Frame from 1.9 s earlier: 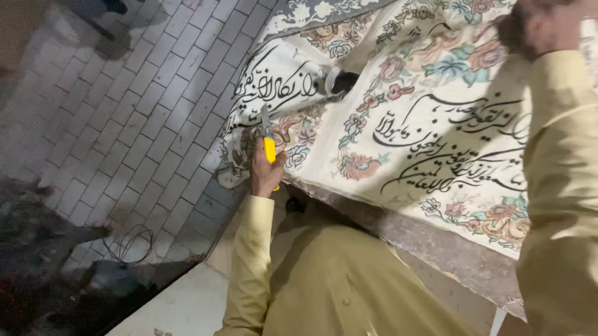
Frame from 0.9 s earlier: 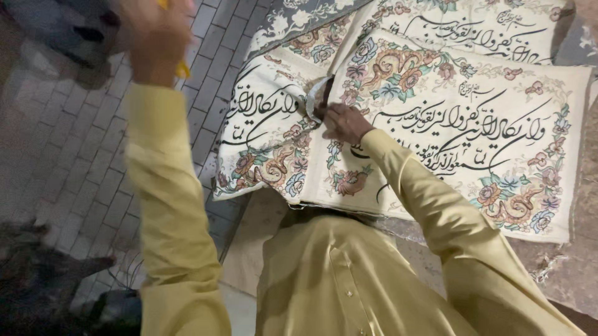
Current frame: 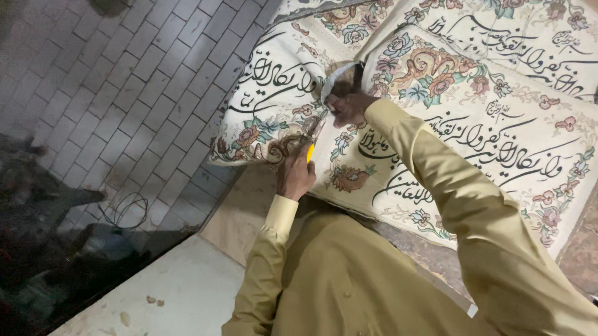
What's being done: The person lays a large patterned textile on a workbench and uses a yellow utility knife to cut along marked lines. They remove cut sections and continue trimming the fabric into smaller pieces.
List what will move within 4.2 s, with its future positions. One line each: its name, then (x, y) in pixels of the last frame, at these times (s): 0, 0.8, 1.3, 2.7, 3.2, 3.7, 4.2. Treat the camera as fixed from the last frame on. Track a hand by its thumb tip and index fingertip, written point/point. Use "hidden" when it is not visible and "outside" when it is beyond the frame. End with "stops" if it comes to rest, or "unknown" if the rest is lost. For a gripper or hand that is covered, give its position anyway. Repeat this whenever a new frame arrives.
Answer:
yellow utility knife: (311, 149) (319, 135) (323, 130) (315, 151) (320, 142) (318, 142) (313, 155)
large patterned calligraphy textile: (285, 79) (280, 83) (278, 82) (272, 99) (268, 104) (265, 101) (267, 96)
left hand: (310, 162)/(309, 141) (323, 151)/(326, 129) (330, 138)/(334, 123) (321, 168)/(324, 146) (328, 156)/(332, 146) (324, 159)/(328, 142) (317, 170)/(323, 149)
right hand: (337, 126)/(329, 104) (343, 127)/(320, 112) (344, 123)/(318, 109) (335, 142)/(308, 125) (339, 140)/(306, 123) stops

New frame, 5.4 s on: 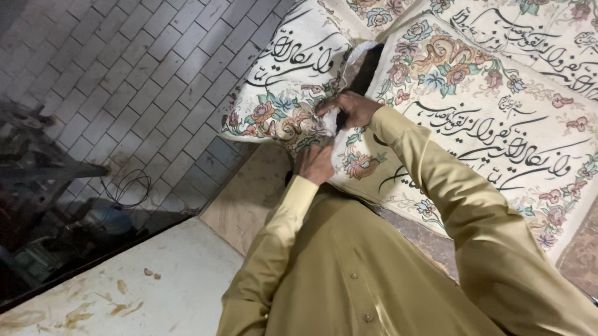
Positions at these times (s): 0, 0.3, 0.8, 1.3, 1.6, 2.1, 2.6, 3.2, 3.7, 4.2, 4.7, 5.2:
yellow utility knife: (324, 144) (325, 143) (321, 155) (318, 157) (316, 159) (323, 168) (322, 159) (322, 163) (322, 163) (321, 165) (323, 160) (324, 167)
left hand: (327, 161)/(332, 142) (330, 161)/(331, 144) (324, 166)/(329, 151) (323, 166)/(327, 152) (323, 171)/(326, 151) (322, 174)/(328, 160) (327, 173)/(331, 148) (324, 174)/(331, 155) (326, 177)/(329, 153) (325, 174)/(328, 152) (326, 171)/(328, 148) (326, 178)/(330, 154)
right hand: (342, 132)/(315, 113) (346, 130)/(316, 111) (342, 138)/(321, 115) (337, 145)/(312, 131) (338, 145)/(314, 130) (338, 143)/(312, 128) (344, 143)/(315, 127) (342, 134)/(314, 116) (339, 149)/(322, 129) (334, 151)/(318, 136) (338, 150)/(320, 135) (345, 145)/(322, 133)

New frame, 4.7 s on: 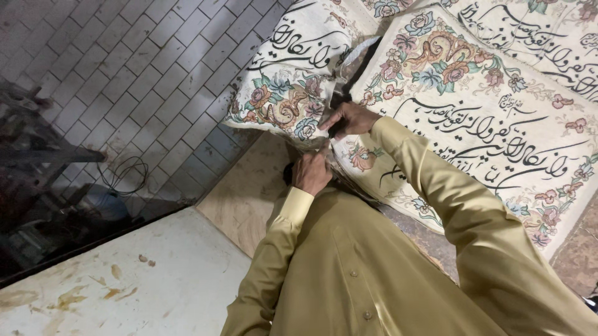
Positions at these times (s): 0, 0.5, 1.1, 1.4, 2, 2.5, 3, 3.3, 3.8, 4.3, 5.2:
yellow utility knife: (322, 151) (323, 159) (318, 164) (282, 95) (315, 94) (315, 94) (315, 94) (306, 82) (333, 167) (332, 172) (313, 185)
calligraphy fabric panel with grey back: (469, 129) (470, 130) (478, 130) (482, 131) (507, 142) (508, 142) (520, 141) (495, 147) (489, 149) (482, 145) (481, 145)
large patterned calligraphy textile: (297, 56) (296, 55) (321, 35) stops
left hand: (325, 163)/(328, 141) (325, 170)/(329, 147) (314, 174)/(320, 152) (290, 101)/(286, 68) (359, 136)/(354, 105) (377, 147)/(380, 127) (309, 125)/(307, 110) (298, 97)/(290, 71) (323, 182)/(326, 163) (323, 189)/(329, 166) (311, 193)/(308, 176)
right hand: (337, 142)/(319, 128) (345, 138)/(321, 125) (355, 129)/(332, 112) (375, 141)/(356, 134) (382, 163)/(399, 131) (384, 165)/(400, 134) (397, 167)/(387, 149) (369, 167)/(365, 162) (367, 171)/(365, 172) (377, 164)/(374, 166) (334, 154)/(324, 154)

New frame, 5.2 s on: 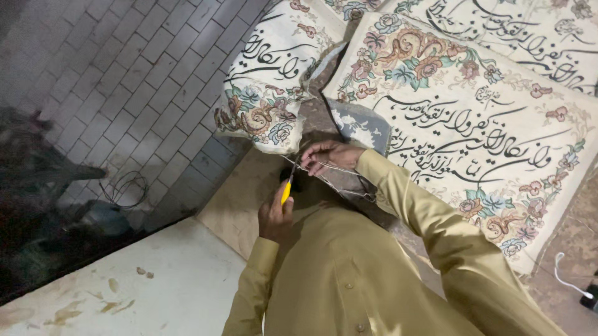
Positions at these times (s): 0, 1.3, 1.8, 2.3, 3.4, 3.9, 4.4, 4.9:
yellow utility knife: (286, 190) (254, 159) (281, 97) (273, 107) stops
calligraphy fabric panel with grey back: (453, 140) (457, 140) (458, 147) (441, 151) (449, 170) stops
left hand: (290, 198)/(286, 181) (260, 166)/(253, 146) (279, 110)/(275, 85) (332, 126)/(335, 100) (394, 235)/(417, 196) (378, 223)/(400, 210) (377, 230)/(400, 208) (373, 178)/(365, 143)
right hand: (310, 158)/(302, 159) (339, 172)/(323, 138) (369, 143)/(371, 140) (312, 184)/(317, 164) (507, 183)/(537, 169) (477, 214)/(522, 198) (441, 272)/(453, 249) (423, 277)/(439, 239)

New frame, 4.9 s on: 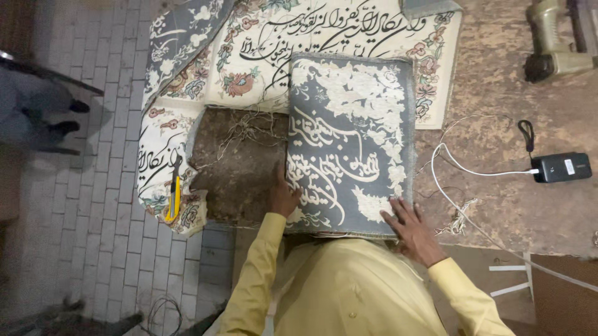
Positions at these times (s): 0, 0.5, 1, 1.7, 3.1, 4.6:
yellow utility knife: (174, 195) (174, 195) (174, 195) (174, 195) (262, 260) hidden
calligraphy fabric panel with grey back: (350, 147) (347, 147) (355, 124) (346, 142) (325, 144) (325, 144)
left hand: (300, 191)/(279, 167) (308, 218)/(296, 182) (283, 190)/(283, 172) (279, 204)/(270, 208) (265, 263)/(255, 247) (270, 272)/(270, 268)
right hand: (393, 248)/(380, 207) (397, 227)/(392, 218) (407, 161)/(411, 158) (385, 231)/(369, 200) (286, 220)/(271, 223) (284, 220)/(255, 212)

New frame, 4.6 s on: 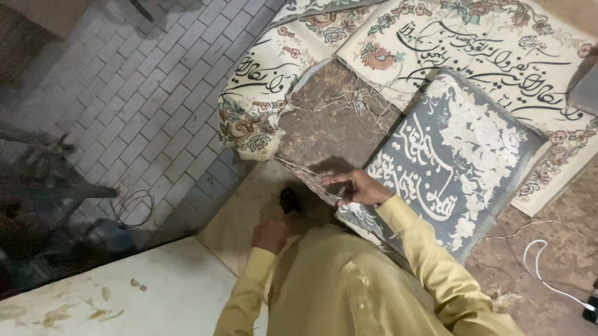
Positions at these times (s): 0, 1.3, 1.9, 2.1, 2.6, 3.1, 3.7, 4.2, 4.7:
yellow utility knife: hidden (319, 224) (314, 219) (303, 199) (274, 145) (306, 144) stops
calligraphy fabric panel with grey back: (448, 163) (448, 163) (448, 163) (448, 163) (448, 163) (450, 175) (446, 188) (452, 171) (454, 163)
left hand: (280, 235)/(280, 231) (315, 234)/(324, 217) (315, 228)/(320, 212) (270, 230)/(269, 217) (275, 156)/(271, 134) (323, 218)/(351, 206) (345, 158)/(338, 160) (360, 135)/(377, 123) (377, 143)/(374, 137)
right hand: (341, 203)/(321, 179) (346, 216)/(327, 205) (343, 211)/(331, 207) (341, 210)/(327, 201) (396, 194)/(401, 172) (401, 274)/(417, 243) (450, 248)/(467, 248) (466, 213)/(472, 210) (481, 194)/(496, 197)

